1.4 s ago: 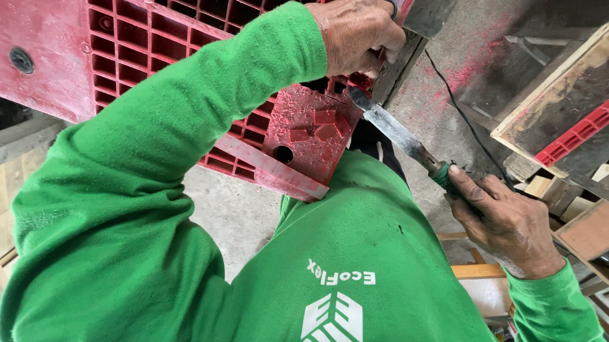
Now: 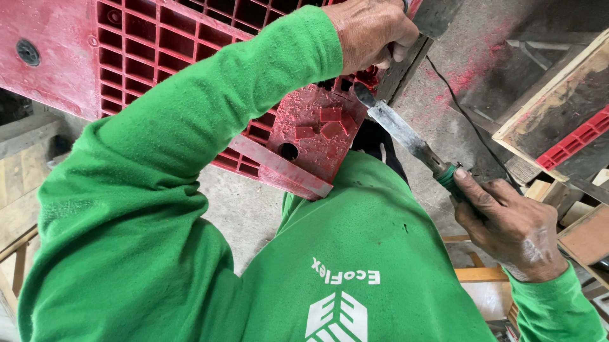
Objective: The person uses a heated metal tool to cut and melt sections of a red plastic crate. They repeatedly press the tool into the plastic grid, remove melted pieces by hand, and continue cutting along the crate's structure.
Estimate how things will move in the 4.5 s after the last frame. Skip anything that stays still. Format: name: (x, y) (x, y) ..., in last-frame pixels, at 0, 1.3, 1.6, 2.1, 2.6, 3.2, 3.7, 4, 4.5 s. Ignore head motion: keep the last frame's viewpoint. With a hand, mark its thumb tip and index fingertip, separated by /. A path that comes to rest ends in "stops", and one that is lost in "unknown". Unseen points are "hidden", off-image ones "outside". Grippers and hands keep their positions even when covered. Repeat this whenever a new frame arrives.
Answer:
soldering iron with green and black handle: (433, 162) (437, 164) (434, 167) (437, 169) (441, 168) (450, 192) (455, 183) (451, 171) (454, 163)
small dark metal pliers: (403, 8) (405, 11) (400, 12) (392, 13) (384, 15) (376, 14) hidden hidden hidden
left hand: (388, 58)/(392, 56) (396, 53)/(395, 55) (389, 63)/(402, 43) (387, 60)/(408, 46) (381, 52)/(418, 41) (379, 53)/(416, 40) unknown
right hand: (462, 203)/(458, 170) (465, 211)/(461, 168) (460, 211)/(458, 170) (458, 214)/(460, 174) (463, 213)/(463, 173) (449, 249)/(462, 203) (476, 230)/(468, 193) (478, 217)/(474, 180) (483, 205)/(475, 172)

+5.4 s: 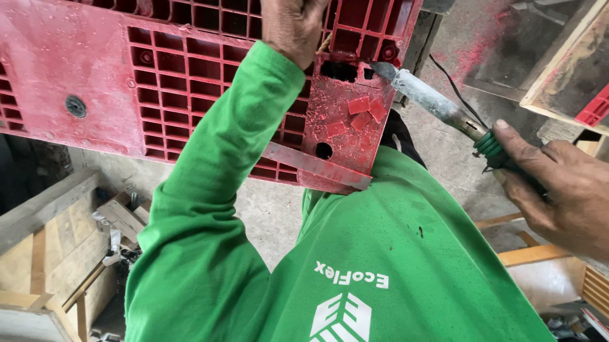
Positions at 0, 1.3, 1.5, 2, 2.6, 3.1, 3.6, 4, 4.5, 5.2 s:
soldering iron with green and black handle: (476, 134) (481, 117) (481, 117) (460, 99) (432, 87) (443, 73) (435, 73) (432, 74) (432, 71) (429, 70)
small dark metal pliers: (324, 41) (319, 37) (319, 35) (291, 73) (259, 116) (276, 69) stops
left hand: outside (333, 24)/(324, 22) (330, 26)/(323, 23) (300, 15)/(298, 14) (259, 107)/(257, 99) (276, 75)/(278, 68) stops
right hand: (501, 178)/(498, 126) (507, 155)/(502, 111) (511, 160)/(504, 115) (482, 141)/(480, 98) (467, 117)/(445, 80) (474, 106)/(457, 64) (466, 104)/(448, 65) (464, 104)/(446, 65) stops

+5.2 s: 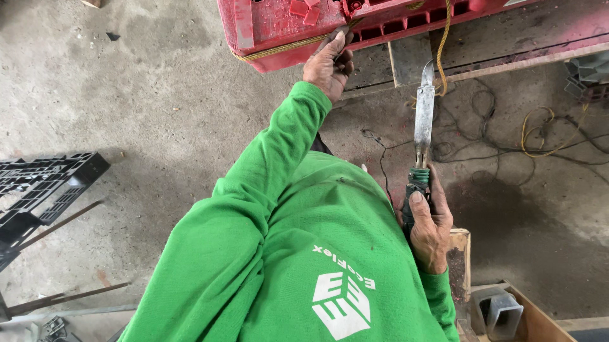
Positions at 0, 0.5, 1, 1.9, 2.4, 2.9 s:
soldering iron with green and black handle: (421, 161) (421, 151) (364, 133) (352, 128) (355, 129) (347, 130)
left hand: (339, 37)/(342, 35) (346, 46)/(350, 41) outside (346, 7)/(342, 3) (347, 6)/outside unknown
right hand: (415, 195)/(428, 167) (414, 186)/(430, 156) (363, 174)/(380, 139) (347, 171)/(371, 132) (348, 171)/(372, 139) (339, 170)/(363, 140)

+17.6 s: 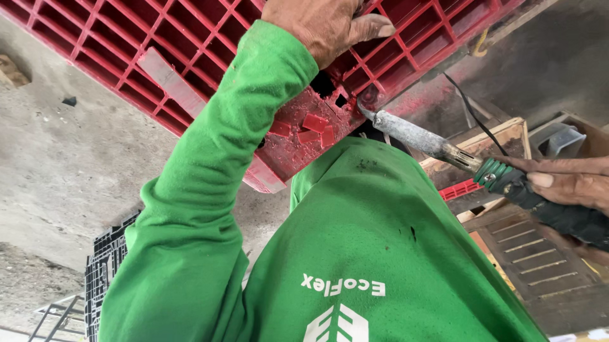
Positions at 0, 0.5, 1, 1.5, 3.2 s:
soldering iron with green and black handle: (474, 165) (494, 161) (496, 155) (493, 151) (456, 130)
left hand: (395, 32)/(353, 10) (406, 40)/(351, 35) (410, 40)/(357, 24) (408, 39)/(354, 29) unknown
right hand: (527, 142)/(498, 130) (531, 132)/(501, 121) (532, 128)/(502, 118) (530, 126)/(500, 116) (482, 170)/(475, 122)

